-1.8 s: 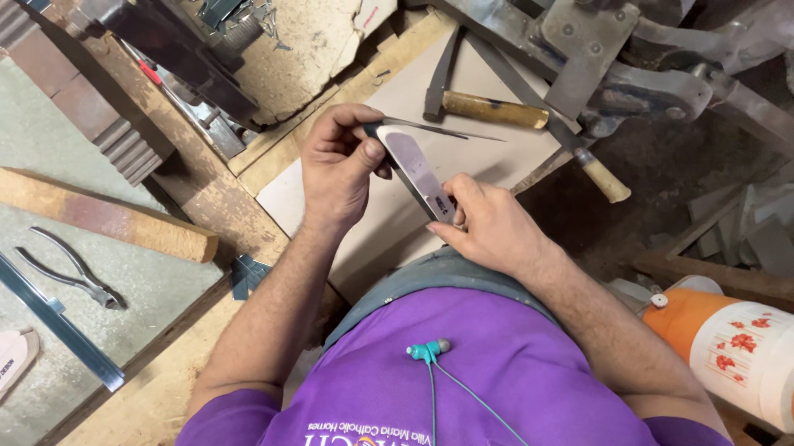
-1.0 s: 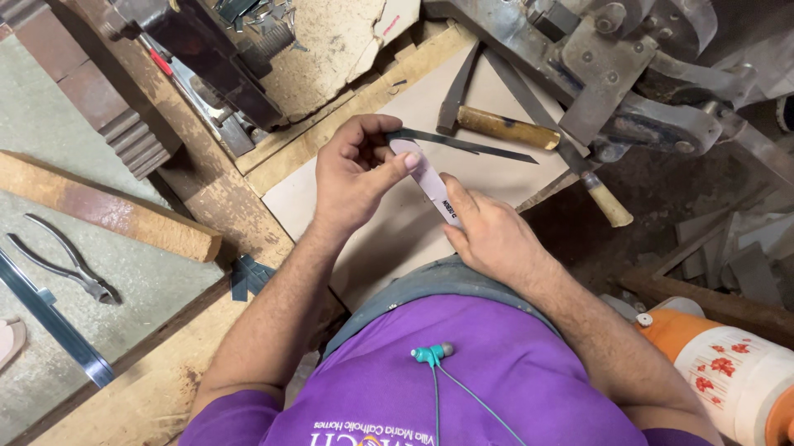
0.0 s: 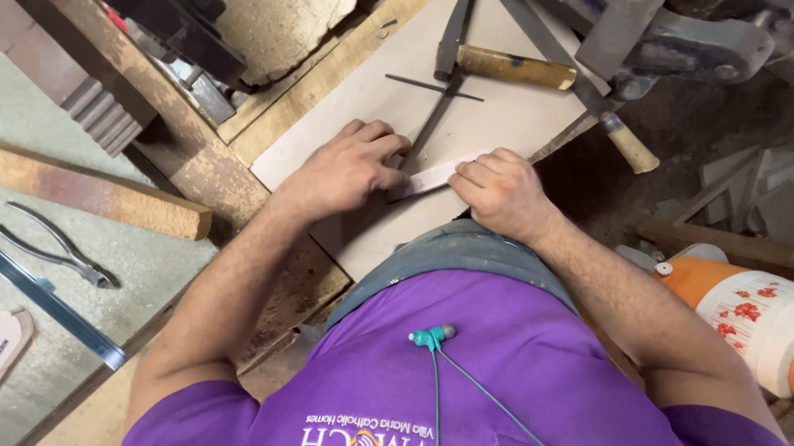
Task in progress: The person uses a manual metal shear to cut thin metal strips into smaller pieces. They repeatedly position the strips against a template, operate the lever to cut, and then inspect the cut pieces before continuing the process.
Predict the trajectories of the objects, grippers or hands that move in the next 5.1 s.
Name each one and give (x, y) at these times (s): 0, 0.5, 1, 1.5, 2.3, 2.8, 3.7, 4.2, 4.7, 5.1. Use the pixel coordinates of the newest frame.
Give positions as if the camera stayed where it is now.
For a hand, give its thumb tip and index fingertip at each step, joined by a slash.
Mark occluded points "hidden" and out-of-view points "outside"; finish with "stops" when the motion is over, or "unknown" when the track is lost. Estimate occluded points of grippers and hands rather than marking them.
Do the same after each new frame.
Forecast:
white DEBON template: (437, 177) (457, 181) (434, 174) (434, 174) (434, 174) (434, 174) (434, 174) (434, 174) (426, 159) (433, 153)
bent dark steel strip: (426, 131) (403, 131) outside outside outside outside outside (443, 129) (427, 126) (420, 123)
left hand: (377, 179)/(403, 182) (402, 248)/(403, 244) outside outside outside outside (487, 19)/(530, 10) (412, 166)/(422, 119) (399, 168)/(381, 153) (386, 175)/(379, 164)
right hand: (466, 181)/(456, 179) (489, 188)/(479, 185) (781, 129)/outside outside outside outside (768, 118)/outside (501, 161)/(485, 155) (442, 170)/(440, 161) (476, 152)/(465, 122)

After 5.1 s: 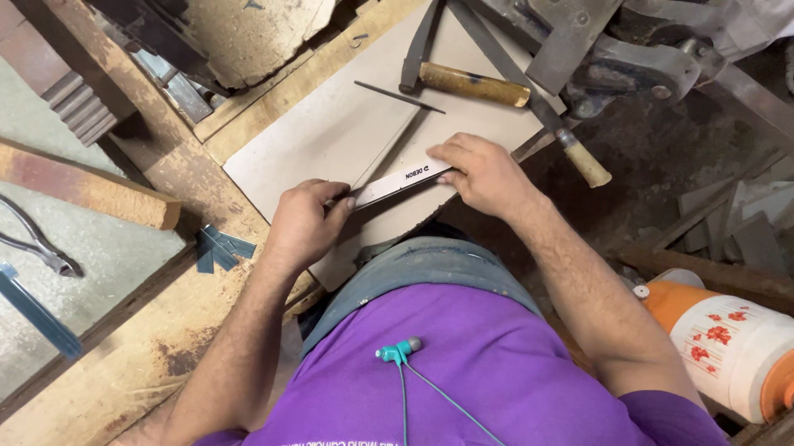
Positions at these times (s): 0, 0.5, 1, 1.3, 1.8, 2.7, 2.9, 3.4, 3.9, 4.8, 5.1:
white DEBON template: (399, 181) (396, 190) (394, 190) (390, 190) (389, 194) (396, 192) (397, 191) (404, 186) (404, 189) (411, 173) (436, 169)
bent dark steel strip: (387, 151) (391, 154) (386, 155) (385, 153) (386, 155) (388, 159) (391, 157) (404, 150) (405, 152) (418, 131) (410, 138)
left hand: (351, 201)/(346, 189) (343, 199)/(341, 197) (338, 197)/(338, 194) (343, 195)/(337, 198) (337, 202)/(339, 197) (345, 205)/(338, 198) (349, 210)/(339, 193) (345, 196)/(334, 157) (345, 189)/(326, 156) (354, 172)/(347, 145) (367, 175)/(371, 172)
right hand: (442, 181)/(431, 152) (442, 198)/(436, 174) (443, 197)/(431, 172) (447, 192)/(428, 179) (448, 190)/(432, 181) (440, 202)/(435, 178) (441, 200)/(435, 175) (453, 212)/(448, 179) (457, 216)/(456, 187) (460, 202)/(462, 177) (483, 169)/(481, 139)

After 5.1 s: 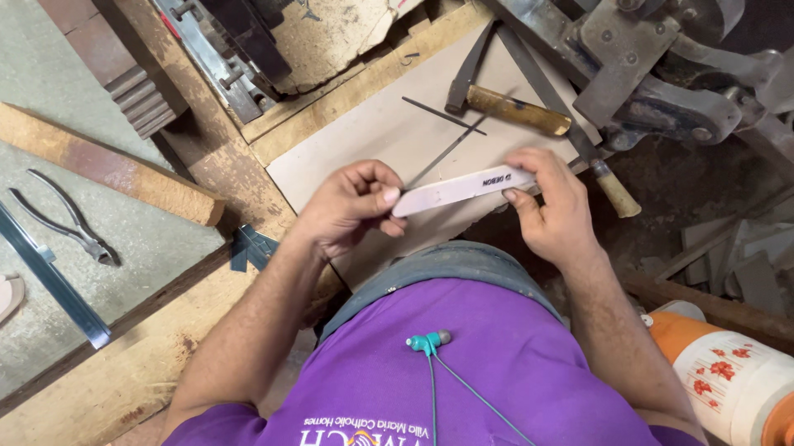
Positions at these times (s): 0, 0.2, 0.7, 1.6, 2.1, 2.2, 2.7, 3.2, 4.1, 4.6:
white DEBON template: (462, 188) (481, 200) (524, 208) (422, 167) (402, 177) (402, 177) (404, 177) (380, 172) (379, 171) (456, 202)
bent dark steel strip: (440, 157) (454, 166) (439, 150) (411, 171) (397, 180) (397, 180) (396, 178) (367, 160) (358, 157) (403, 164)
left hand: (396, 189)/(400, 187) (429, 220)/(427, 209) (468, 256)/(478, 229) (415, 232)/(433, 219) (419, 234)/(432, 212) (419, 234)/(433, 212) (415, 232)/(433, 213) (411, 234)/(433, 216) (414, 231)/(434, 215) (425, 221)/(442, 202)
right hand: (507, 192)/(508, 164) (499, 199)/(504, 156) (507, 220)/(492, 177) (464, 235)/(457, 193) (449, 215)/(446, 207) (449, 215)/(445, 206) (449, 216)/(442, 206) (381, 179)/(394, 169) (390, 172)/(390, 168) (433, 154)/(441, 139)

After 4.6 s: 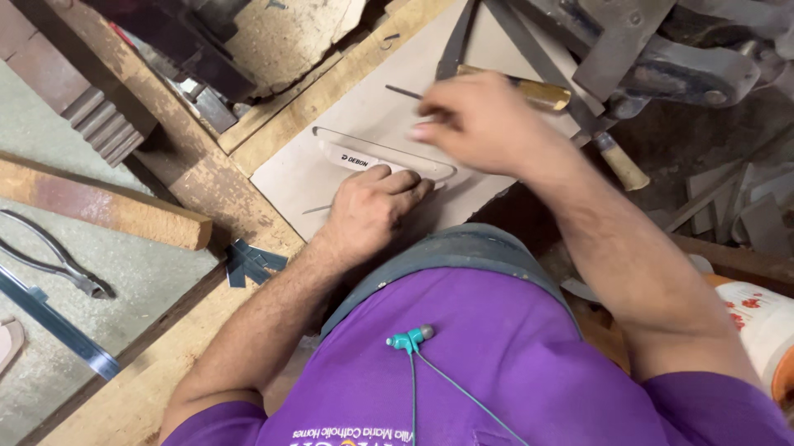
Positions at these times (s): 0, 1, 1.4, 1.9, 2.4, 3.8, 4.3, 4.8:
white DEBON template: (363, 161) (363, 161) (363, 161) (363, 161) (363, 161) (363, 161) (363, 161) (421, 162)
bent dark steel strip: (382, 146) outside outside outside outside (605, 112) (435, 112) (372, 135)
left hand: (412, 206)/(429, 183) outside outside outside outside (560, 154)/(556, 138) (416, 186)/(412, 149) (347, 201)/(341, 162)
right hand: (413, 132)/(421, 114) (787, 196)/outside outside outside outside (602, 189)/(632, 148) (488, 214)/(492, 171) (441, 185)/(449, 167)

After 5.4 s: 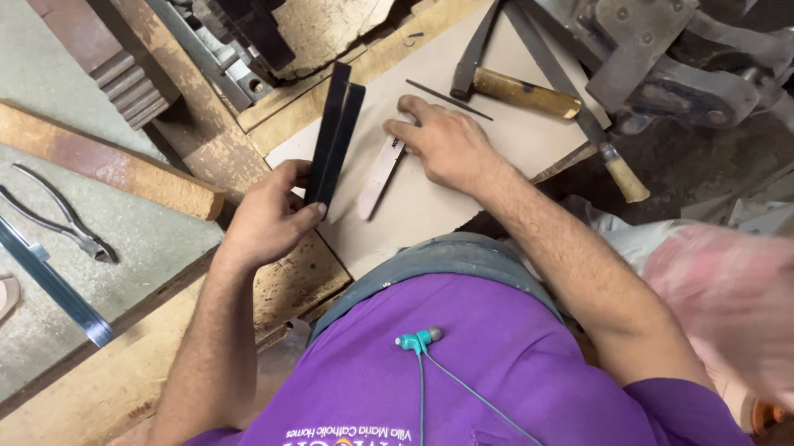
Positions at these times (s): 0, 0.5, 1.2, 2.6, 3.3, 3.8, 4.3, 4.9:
white DEBON template: (383, 171) (412, 155) (464, 169) (400, 152) (407, 158) (411, 162) (424, 174) (425, 158)
bent dark steel strip: (334, 140) (384, 157) (371, 152) (401, 158) (422, 132) (423, 138) (439, 139) (409, 19)
left hand: (321, 209)/(313, 171) (337, 208)/(342, 170) (326, 161)/(315, 137) (372, 126)/(375, 106) (394, 160)/(381, 131) (360, 134)/(371, 142) (365, 145)/(366, 157) (391, 99)/(380, 91)
right hand: (403, 148)/(389, 126) (451, 187)/(455, 148) (501, 190)/(502, 165) (442, 201)/(445, 164) (458, 183)/(464, 161) (462, 182)/(465, 162) (480, 176)/(481, 158) (468, 171)/(479, 132)

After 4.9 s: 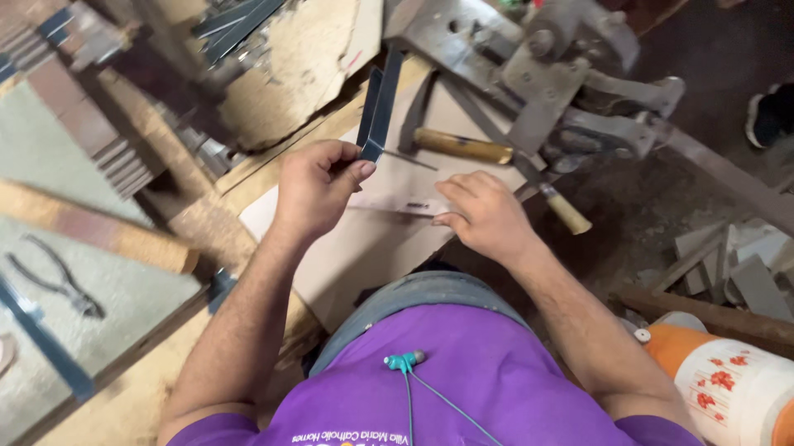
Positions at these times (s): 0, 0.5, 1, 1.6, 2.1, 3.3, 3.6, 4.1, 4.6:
white DEBON template: (397, 204) (373, 227) (373, 227) (373, 227) (373, 227) (355, 224) (352, 258) (277, 262) (272, 278)
bent dark steel strip: (378, 105) outside (440, 40) (455, 25) (468, 4) (354, 145) (316, 191) (306, 212) (332, 206)
long steel machine lever: (738, 181) (784, 228) outside outside outside (533, 284) stops
left hand: (369, 165)/(359, 159) (421, 66)/(417, 56) (434, 83)/(431, 84) (437, 83)/(436, 78) (432, 82)/(434, 70) (309, 169)/(316, 161) (242, 197)/(259, 202) (244, 231)/(270, 228) (288, 235)/(307, 228)
right hand: (438, 219)/(443, 186) (676, 211)/(724, 202) (745, 265)/(774, 254) (739, 269)/(754, 259) (749, 277)/(764, 259) (384, 231)/(375, 209) (426, 231)/(417, 209) (357, 226)/(342, 214) (367, 215)/(338, 214)

